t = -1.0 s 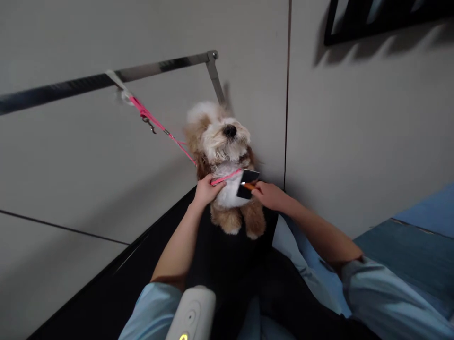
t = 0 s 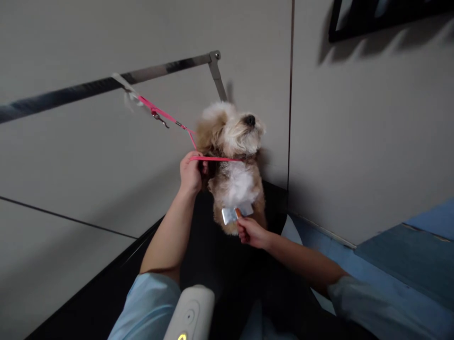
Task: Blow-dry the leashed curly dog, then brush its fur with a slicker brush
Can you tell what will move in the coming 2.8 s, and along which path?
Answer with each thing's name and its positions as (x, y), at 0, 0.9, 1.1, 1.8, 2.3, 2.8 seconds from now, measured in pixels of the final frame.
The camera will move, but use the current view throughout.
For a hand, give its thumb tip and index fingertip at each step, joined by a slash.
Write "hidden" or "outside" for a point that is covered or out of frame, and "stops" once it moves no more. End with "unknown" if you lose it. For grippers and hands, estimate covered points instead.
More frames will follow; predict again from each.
slicker brush with orange handle: (238, 214) (234, 213) (234, 229) (236, 225) (242, 193) (229, 223)
pink grooming leash: (190, 135) (188, 147) (189, 145) (188, 139) (186, 137) (185, 142)
left hand: (204, 153)/(200, 161) (186, 169)/(187, 182) (185, 179)/(192, 180) (184, 186)/(212, 173) (177, 186)/(209, 170) (177, 179)/(213, 180)
right hand: (230, 205)/(237, 213) (231, 217)/(232, 224) (231, 220)/(233, 228) (231, 214)/(235, 223) (235, 207)/(236, 212) (221, 217)/(224, 222)

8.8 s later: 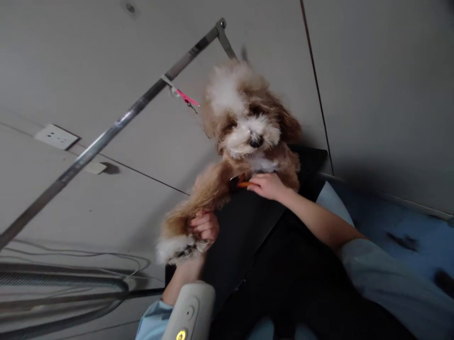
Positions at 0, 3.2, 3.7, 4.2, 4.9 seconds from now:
slicker brush with orange handle: (241, 184) (252, 170) (253, 168) (242, 178) (245, 170)
right hand: (254, 185)/(256, 185) (255, 171)/(264, 175) (253, 173)/(265, 174) (251, 178)/(264, 177) (250, 175)/(261, 176)

